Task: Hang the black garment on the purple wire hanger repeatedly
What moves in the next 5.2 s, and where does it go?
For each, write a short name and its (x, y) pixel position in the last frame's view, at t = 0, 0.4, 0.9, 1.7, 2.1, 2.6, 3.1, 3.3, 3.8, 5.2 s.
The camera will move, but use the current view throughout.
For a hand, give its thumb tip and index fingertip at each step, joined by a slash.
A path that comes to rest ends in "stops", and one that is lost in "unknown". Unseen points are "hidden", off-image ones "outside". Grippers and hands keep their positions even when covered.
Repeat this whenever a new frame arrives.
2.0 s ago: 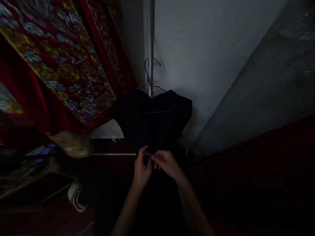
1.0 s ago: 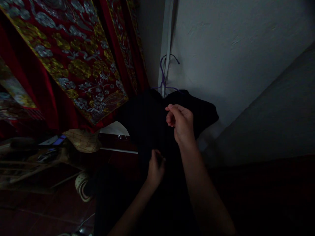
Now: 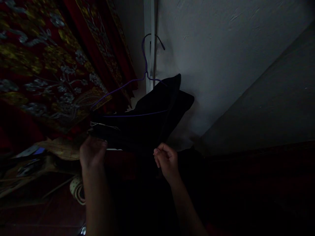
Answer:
black garment: (148, 138) (140, 173) (149, 200) (148, 190) (147, 160) (151, 169) (155, 172) (156, 178) (152, 173) (157, 151)
purple wire hanger: (145, 88) (145, 88) (145, 88) (145, 88) (145, 88) (153, 95) (157, 96) (155, 99) (150, 92) (143, 86)
left hand: (94, 135)/(96, 140) (110, 147)/(113, 148) (149, 161)/(155, 163) (135, 179)/(136, 175) (113, 151)/(109, 152) (113, 160)/(115, 161) (102, 133)/(107, 135) (110, 119)/(113, 120) (112, 98)/(120, 92) (101, 99)/(105, 100)
right hand: (154, 149)/(157, 158) (152, 160)/(152, 164) (143, 173)/(144, 158) (168, 159)/(182, 166) (169, 119)/(167, 117) (168, 118)/(169, 122) (175, 123)/(177, 129) (169, 129)/(172, 137) (192, 144)/(193, 104) (192, 104)/(186, 110)

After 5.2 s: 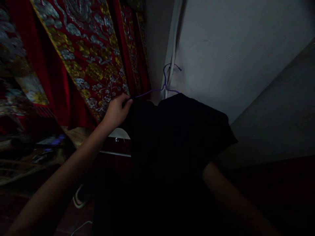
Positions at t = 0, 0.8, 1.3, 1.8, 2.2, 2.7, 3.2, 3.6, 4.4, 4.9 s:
black garment: (167, 147) (169, 141) (159, 179) (154, 177) (162, 178) (160, 172) (167, 171) (169, 139) (171, 148) (169, 148)
purple wire hanger: (165, 95) (154, 87) (132, 125) (141, 151) (144, 152) (136, 146) (172, 125) (184, 90) (174, 99) (175, 98)
left hand: (132, 100)/(133, 102) (131, 99)/(128, 101) (141, 112)/(143, 117) (165, 157)/(171, 138) (171, 165)/(183, 134) (155, 147)/(164, 132) (119, 129)/(126, 125) (126, 145)/(126, 138) (153, 145)/(151, 144) (161, 159)/(163, 154)
right hand: (199, 114)/(193, 118) (219, 102)/(214, 100) (180, 173)/(163, 157) (162, 136)/(161, 125) (171, 131)/(167, 125) (176, 138)/(175, 142) (227, 133)/(222, 135) (234, 113)/(226, 110) (229, 119)/(220, 120) (188, 157)/(185, 157)

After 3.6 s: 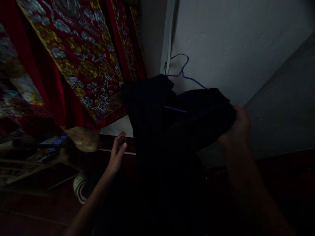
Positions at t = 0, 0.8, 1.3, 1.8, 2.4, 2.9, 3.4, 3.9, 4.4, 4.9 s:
black garment: (167, 134) (169, 143) (167, 143) (164, 142) (163, 141) (165, 139) (166, 138) (165, 140) (166, 140) (168, 141)
purple wire hanger: (181, 84) (171, 94) (174, 92) stops
left hand: (124, 142)/(124, 135) (151, 141)/(149, 140) (159, 154)/(161, 149) (162, 160)/(162, 159) (162, 158)/(159, 151) (162, 162)/(162, 158) (161, 162)/(161, 163) (163, 162)/(162, 164) (166, 163)/(166, 165) (167, 164)/(165, 166)
right hand: (233, 105)/(224, 103) (226, 111)/(218, 113) (186, 152)/(183, 152) (163, 154)/(164, 165) (164, 156)/(165, 164) (164, 156)/(162, 166) (162, 153)/(161, 162) (163, 154)/(163, 163) (171, 148)/(170, 156) (175, 101)/(174, 108)

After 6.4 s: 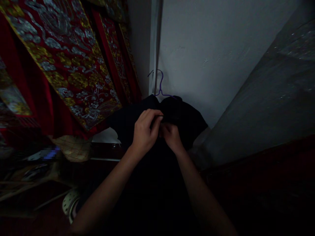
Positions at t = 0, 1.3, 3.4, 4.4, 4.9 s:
black garment: (158, 144) (152, 142) (149, 175) (162, 187) (153, 166)
left hand: (161, 117)/(164, 117) (113, 137)/(112, 133) (143, 155)/(147, 153) (161, 180)/(163, 176) (143, 172)/(146, 164)
right hand: (161, 123)/(160, 131) (162, 162)/(164, 171) (145, 162)/(142, 161) (165, 162)/(163, 158) (160, 127)/(156, 115)

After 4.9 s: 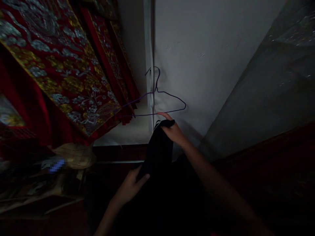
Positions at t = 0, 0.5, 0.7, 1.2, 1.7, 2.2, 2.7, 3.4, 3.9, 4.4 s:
black garment: (158, 167) (162, 167) (167, 165) (162, 166) (157, 163) (159, 160) (164, 149) (165, 146) (161, 143) (161, 134)
purple wire hanger: (155, 100) (159, 103) (164, 103) (165, 104) (165, 104) (165, 103) (159, 97) (156, 97) (159, 97) (155, 82)
left hand: (150, 174)/(152, 165) (145, 171)/(148, 165) (140, 163)/(143, 163) (126, 156)/(128, 156) (118, 146)/(119, 145) (136, 111)/(138, 105) (126, 104)/(129, 104) (130, 105)/(132, 102) (127, 113)/(129, 114) (125, 95)/(127, 94)
right hand: (162, 127)/(157, 115) (171, 124)/(166, 121) (180, 124)/(177, 125) (180, 126)/(182, 128) (180, 127)/(184, 130) (179, 123)/(178, 124) (200, 110)/(204, 106) unknown

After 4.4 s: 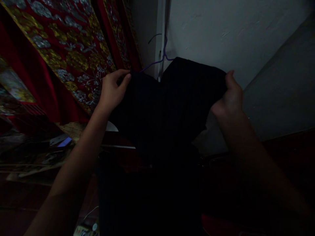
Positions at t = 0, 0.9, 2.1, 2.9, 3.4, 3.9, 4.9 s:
black garment: (165, 121) (174, 158) (154, 120) (162, 130) (153, 121) (156, 131) (148, 133)
purple wire hanger: (164, 64) (152, 116) (162, 55) (167, 81) (151, 68) (164, 77) (163, 74)
left hand: (131, 76)/(133, 76) (156, 105)/(156, 100) (111, 116)/(123, 115) (139, 134)/(138, 130) (131, 131)/(132, 129) (124, 140)/(132, 138) (152, 169)/(152, 164)
right hand: (228, 71)/(210, 71) (197, 230)/(172, 172) (209, 73)/(205, 77) (224, 90)/(216, 94) (204, 67)/(195, 76) (214, 91)/(205, 93) (159, 146)/(158, 151)

